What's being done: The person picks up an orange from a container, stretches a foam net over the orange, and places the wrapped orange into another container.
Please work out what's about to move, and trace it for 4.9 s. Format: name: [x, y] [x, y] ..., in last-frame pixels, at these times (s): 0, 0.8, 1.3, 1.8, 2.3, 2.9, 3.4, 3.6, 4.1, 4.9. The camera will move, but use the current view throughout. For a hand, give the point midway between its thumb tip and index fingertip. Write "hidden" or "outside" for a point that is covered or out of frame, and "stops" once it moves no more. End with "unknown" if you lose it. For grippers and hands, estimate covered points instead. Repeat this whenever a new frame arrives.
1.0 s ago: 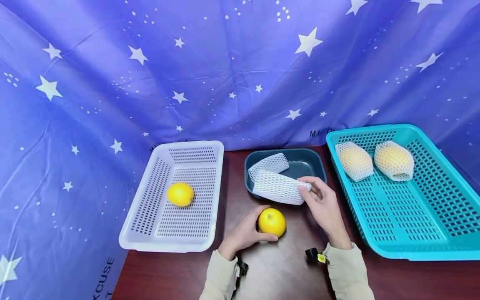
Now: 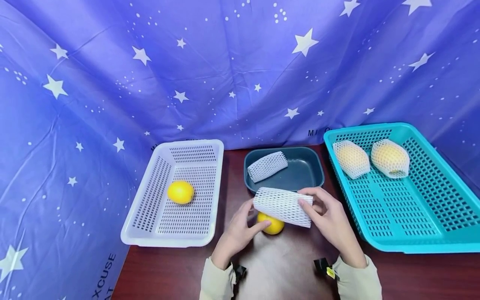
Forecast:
white foam net: [283, 207] [280, 210] [285, 214] [286, 223] [282, 224] [274, 220] stops
left hand: [271, 210] [262, 204] [267, 203] [272, 208] [272, 209] [270, 213] [267, 212] [265, 213] [263, 213] [264, 217]

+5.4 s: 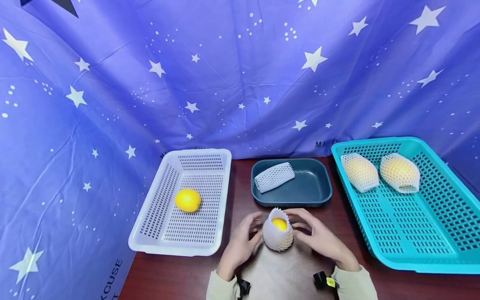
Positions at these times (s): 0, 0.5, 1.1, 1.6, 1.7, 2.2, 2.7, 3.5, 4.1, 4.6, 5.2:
orange: [278, 232] [277, 235] [275, 234] [275, 235] [275, 235] [276, 236] [277, 237] [284, 232] [288, 229] [298, 225] [318, 224]
white foam net: [278, 231] [277, 231] [277, 233] [276, 233] [276, 233] [277, 232] [278, 229] [283, 221] [288, 220] [300, 217] [318, 213]
left hand: [268, 225] [278, 233] [278, 237] [277, 240] [277, 241] [279, 239] [279, 237] [280, 225] [286, 222] [298, 218] [314, 213]
right hand: [294, 222] [286, 229] [287, 233] [287, 233] [286, 234] [285, 233] [286, 231] [291, 218] [296, 217] [308, 212] [327, 209]

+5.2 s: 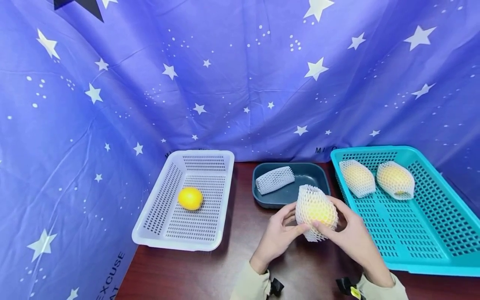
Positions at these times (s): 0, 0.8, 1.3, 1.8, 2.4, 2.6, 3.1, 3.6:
orange: [317, 214] [339, 210] [352, 212] [365, 212] [378, 205] [385, 202] stops
white foam net: [317, 213] [337, 210] [350, 212] [364, 212] [377, 205] [384, 202] stops
left hand: [313, 213] [333, 212] [345, 214] [358, 216] [360, 220] [364, 222] stops
right hand: [326, 209] [346, 205] [359, 206] [373, 206] [388, 199] [395, 196] [399, 195] [400, 197]

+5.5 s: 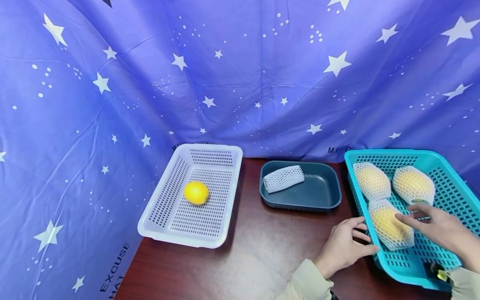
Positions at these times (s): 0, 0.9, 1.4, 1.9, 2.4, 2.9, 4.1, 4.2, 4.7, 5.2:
left hand: [380, 232] [363, 227] [342, 224] [319, 218] [295, 213] [273, 210] [217, 190] [215, 191] [203, 184] [206, 182]
right hand: [413, 213] [388, 209] [369, 209] [347, 213] [327, 215] [308, 215] [267, 216] [264, 216] [250, 218] [241, 216]

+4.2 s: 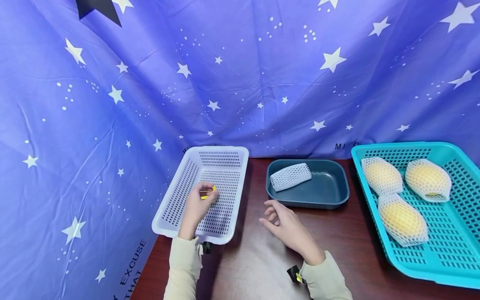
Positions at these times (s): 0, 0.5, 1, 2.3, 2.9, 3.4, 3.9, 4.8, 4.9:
orange: [208, 193] [208, 193] [208, 193] [208, 194] [208, 193] [208, 192] [208, 191] [216, 180] [218, 180]
left hand: [221, 190] [210, 183] [213, 182] [215, 196] [215, 196] [215, 195] [215, 192] [224, 179] [227, 179]
right hand: [269, 213] [255, 215] [246, 214] [241, 214] stops

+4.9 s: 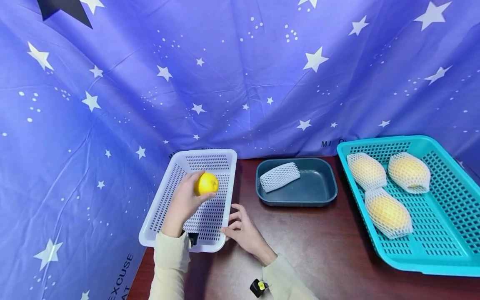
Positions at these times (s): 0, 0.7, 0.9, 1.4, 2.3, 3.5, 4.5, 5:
orange: [206, 184] [220, 192] [227, 198] [238, 202] [260, 215] [279, 230] stops
left hand: [215, 183] [230, 191] [236, 196] [247, 201] [268, 213] [287, 229] stops
right hand: [232, 217] [236, 208] [238, 205] [247, 206] [269, 218] [287, 231] [289, 227] [285, 193]

